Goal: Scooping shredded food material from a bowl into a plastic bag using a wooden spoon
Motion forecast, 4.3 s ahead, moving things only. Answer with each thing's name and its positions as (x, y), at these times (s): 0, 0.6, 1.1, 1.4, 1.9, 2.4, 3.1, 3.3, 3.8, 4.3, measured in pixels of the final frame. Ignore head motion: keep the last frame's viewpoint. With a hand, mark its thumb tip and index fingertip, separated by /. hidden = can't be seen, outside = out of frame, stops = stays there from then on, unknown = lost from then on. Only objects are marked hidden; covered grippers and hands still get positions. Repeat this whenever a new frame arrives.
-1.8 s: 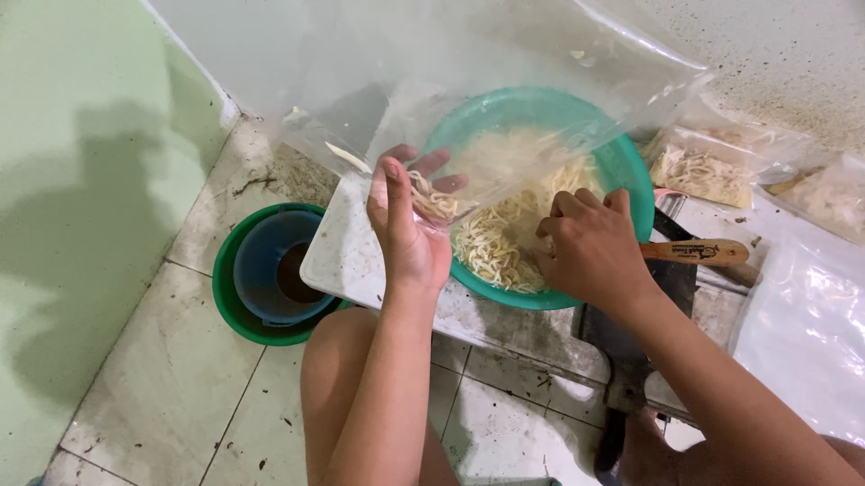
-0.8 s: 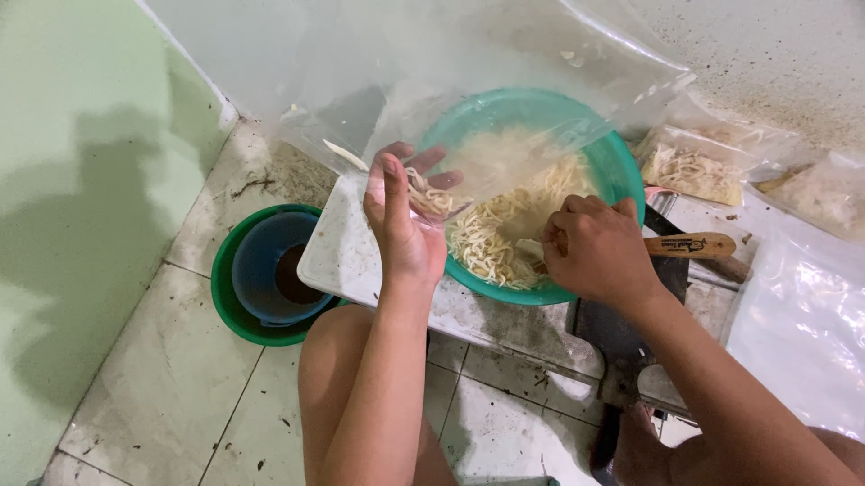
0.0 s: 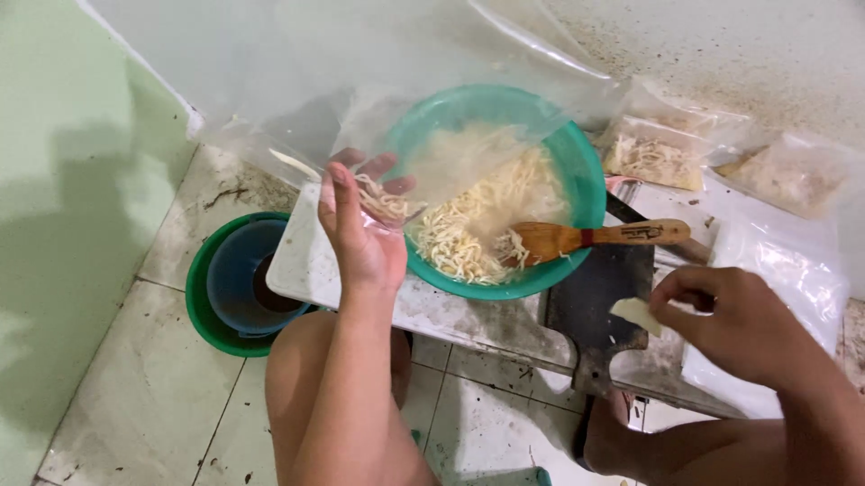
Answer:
clear plastic bag: (392, 88) (414, 85) (404, 85) (387, 88) (383, 87) (381, 82) (379, 80) stops
wooden spoon with red band: (587, 238) (587, 238) (558, 235) (544, 229) (543, 229) (573, 227) (578, 222) (580, 220) (576, 228) (544, 228)
flat pale food slice: (635, 315) (606, 285) stops
left hand: (336, 179)/(354, 156) (357, 170)/(371, 148) (348, 162)/(367, 149) (340, 164)/(360, 156) (336, 164)/(359, 158) (338, 180)/(356, 159) (331, 176)/(353, 158) (330, 176)/(353, 158) (328, 181)/(349, 159) (320, 170)/(348, 165)
right hand: (660, 315)/(658, 318) (696, 203)/(659, 210) (585, 230)/(599, 223) (572, 230)/(572, 216) (566, 220)/(562, 225) (600, 220)/(591, 225) (608, 204)/(596, 213) (610, 204)/(601, 208) (614, 217)/(594, 215) (569, 225)/(567, 228)

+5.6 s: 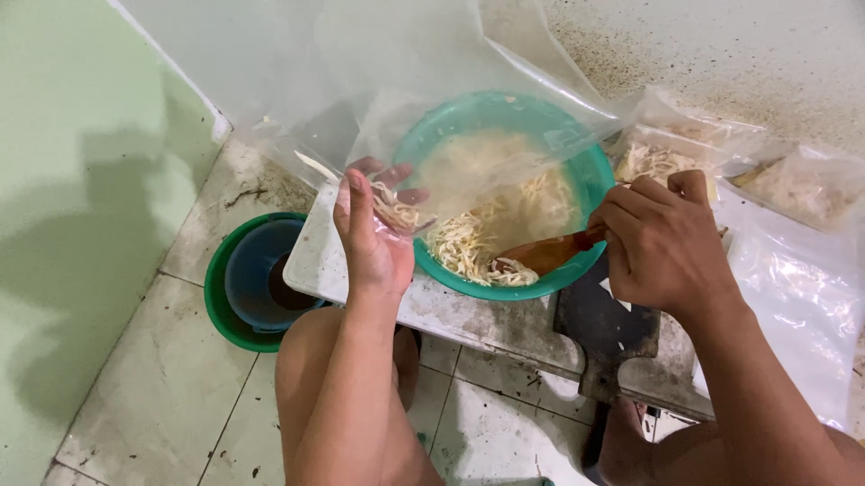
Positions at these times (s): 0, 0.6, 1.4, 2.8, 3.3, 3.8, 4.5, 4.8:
clear plastic bag: (412, 94) (411, 96) (453, 110) (463, 157) (453, 141) (456, 140) (485, 148) (503, 153)
wooden spoon with red band: (582, 240) (595, 241) (633, 240) (699, 215) (680, 210) (674, 207) (755, 190) (757, 187)
clump of shredded food: (511, 271) (505, 257) (544, 218) (595, 202) (583, 198) (581, 198) (637, 163) (635, 164)
left hand: (352, 182)/(373, 162) (352, 184)/(374, 166) (403, 182)/(408, 169) (419, 190)/(408, 182) (414, 177)/(402, 168) (422, 172)/(412, 170) (440, 179)/(429, 171) (452, 186)/(439, 174)
right hand: (615, 231)/(603, 232) (621, 240)/(612, 240) (674, 262)/(657, 233) (763, 222)/(750, 214) (741, 219)/(739, 207) (736, 213)/(735, 203) (826, 211)/(812, 194) (838, 200)/(820, 188)

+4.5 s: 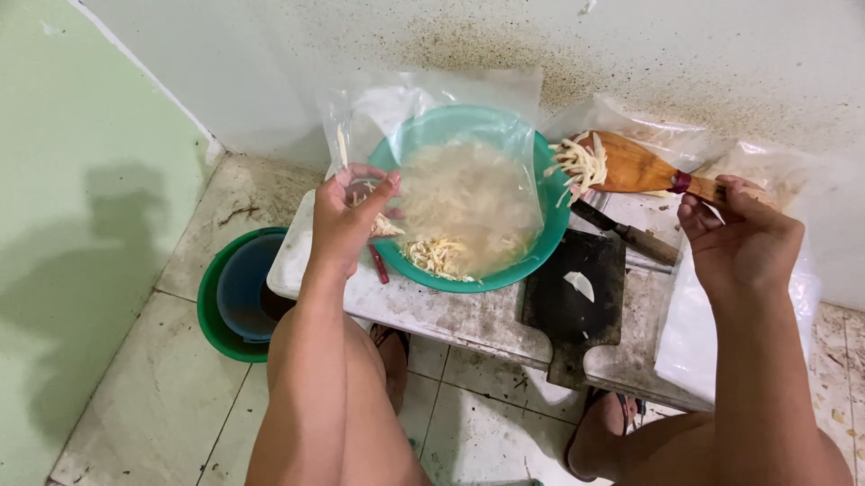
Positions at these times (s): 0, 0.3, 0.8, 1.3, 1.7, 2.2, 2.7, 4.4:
clear plastic bag: (435, 155) (453, 159) (537, 162) (526, 145) (520, 144) (537, 148) (527, 142) (518, 146)
wooden spoon with red band: (680, 182) (679, 178) (576, 181) (561, 182) (557, 180) (570, 181) (582, 181) (666, 171)
clump of shredded food: (578, 165) (575, 164) (461, 199) (447, 209) (443, 208) (458, 207) (455, 209) (434, 222)
left hand: (396, 183)/(388, 178) (407, 189)/(398, 180) (411, 179)/(448, 175) (412, 201)/(431, 174) (408, 199)/(425, 174) (433, 209)/(438, 199) (434, 210)/(439, 186) (418, 192)/(438, 175)
right hand: (740, 196)/(727, 182) (745, 185)/(729, 176) (648, 170)/(650, 157) (630, 181)/(645, 147) (627, 180)/(640, 149) (644, 181)/(657, 154) (664, 180)/(685, 153) (767, 143)/(769, 134)

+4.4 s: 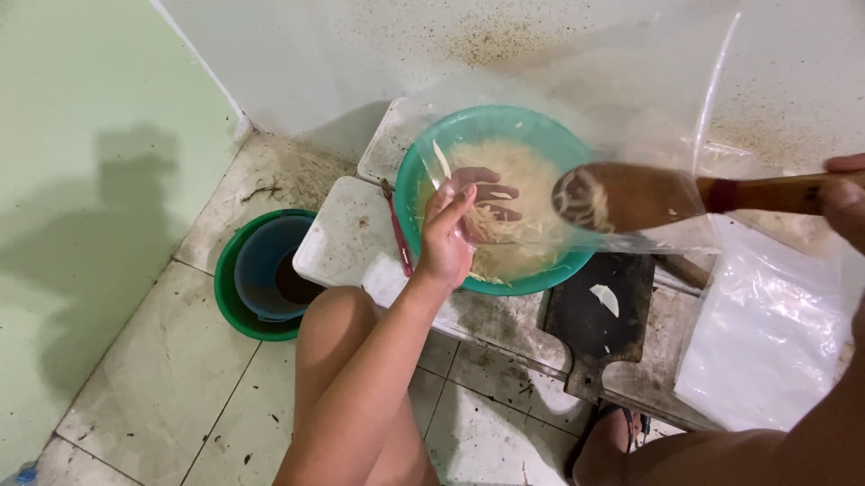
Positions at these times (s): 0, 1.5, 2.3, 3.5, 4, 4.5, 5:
clear plastic bag: (581, 155) (594, 164) (589, 154) (567, 135) (514, 120) (456, 142) (414, 119)
wooden spoon with red band: (719, 196) (704, 191) (720, 194) hidden hidden (720, 181) (604, 215)
clump of shredded food: (484, 223) (495, 231) (487, 227) (484, 222) (458, 216) (399, 216) (401, 213)
left hand: (472, 191)/(493, 176) (500, 209)/(506, 189) (484, 198)/(489, 183) (471, 183)/(474, 175) (440, 179)/(443, 169) (384, 192)/(386, 178) (369, 183)/(381, 169)
right hand: (835, 179)/(835, 170) (815, 185)/(808, 172) (830, 188)/(830, 175) unknown

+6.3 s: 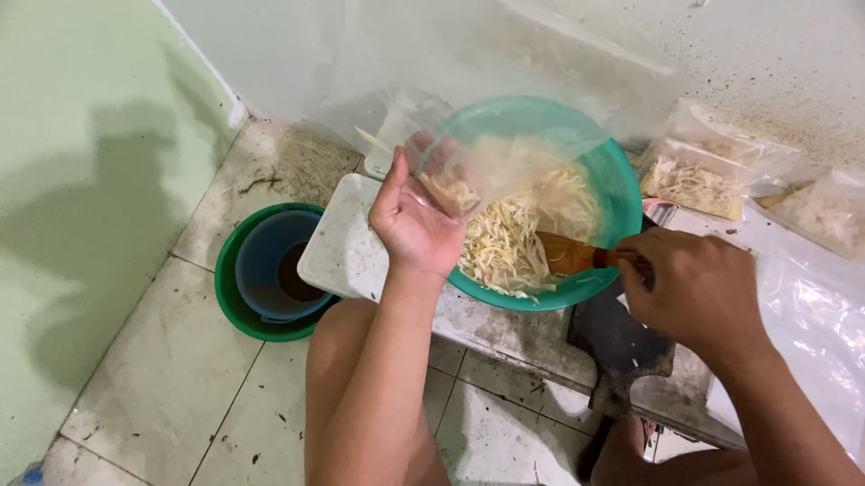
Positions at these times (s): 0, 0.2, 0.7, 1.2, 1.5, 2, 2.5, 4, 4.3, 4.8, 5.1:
clear plastic bag: (480, 97) (496, 100) (472, 106) (477, 105) (478, 106) (483, 108) (480, 107) (496, 108) (492, 104) (502, 112) (507, 114)
wooden spoon with red band: (600, 258) (609, 259) (635, 227) (612, 228) (619, 230) (597, 232) (594, 232) (609, 237) stops
thick pale food strip: hidden hidden hidden hidden hidden hidden hidden hidden (610, 234) (622, 305) (622, 308)
left hand: (397, 160)/(420, 135) (406, 169)/(429, 149) (397, 170)/(422, 151) (394, 172)/(421, 153) (397, 173)/(423, 155) (398, 174)/(426, 152) (394, 172)/(420, 153) (380, 164)/(407, 144) (385, 163)/(411, 138) (403, 162)/(431, 137) (405, 159)/(435, 137)
right hand: (633, 259)/(627, 246) (640, 271)/(645, 237) (691, 212)/(693, 208) (670, 213)/(666, 220) (682, 224)/(675, 225) (650, 225)/(649, 225) (655, 227)/(644, 228) (520, 252)/(533, 245) (610, 248)/(617, 232) (622, 305)/(636, 303) (650, 280)/(655, 267)

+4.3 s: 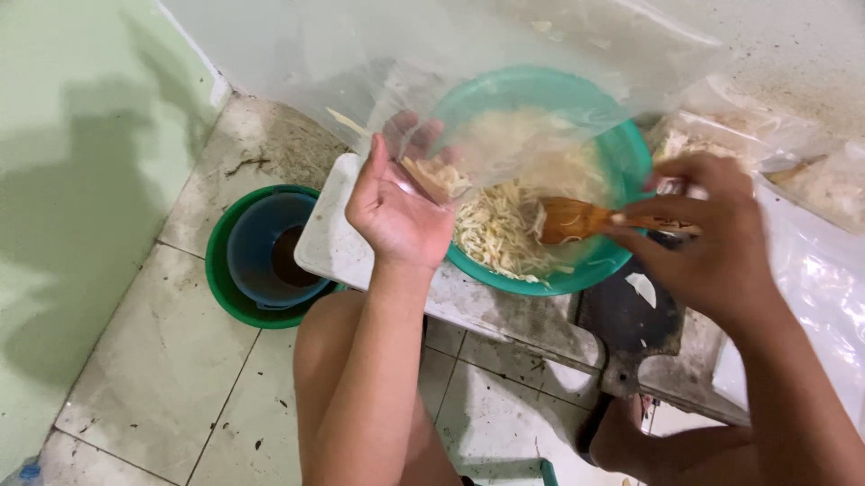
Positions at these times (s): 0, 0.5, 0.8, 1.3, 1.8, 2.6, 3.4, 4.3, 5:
clear plastic bag: (493, 78) (504, 87) (509, 89) (561, 82) (563, 78) (543, 93) (540, 97) (444, 99) (455, 101)
wooden spoon with red band: (615, 220) (615, 220) (615, 220) (615, 220) (615, 220) (615, 220) (615, 220) (604, 208) (599, 228)
thick pale food strip: (618, 219) (625, 289) (630, 297) stops
clump of shredded food: (437, 178) (456, 179) (458, 180) (467, 172) (471, 173) (474, 185) (475, 192) (417, 208) (422, 208)
left hand: (376, 145)/(404, 117) (396, 144)/(426, 115) (398, 141)/(430, 116) (407, 130)/(438, 110) (410, 131)/(443, 111) (415, 146)/(454, 122) (419, 152)/(454, 131) (360, 177)/(394, 152) (368, 175)/(401, 154)
right hand: (615, 233)/(624, 216) (623, 289)/(637, 286) (656, 266)/(661, 252) (495, 219)/(498, 209) (493, 223)/(499, 215) (670, 303)/(670, 289) (690, 250)/(709, 208) (630, 193)/(616, 194) (623, 222)/(616, 222)

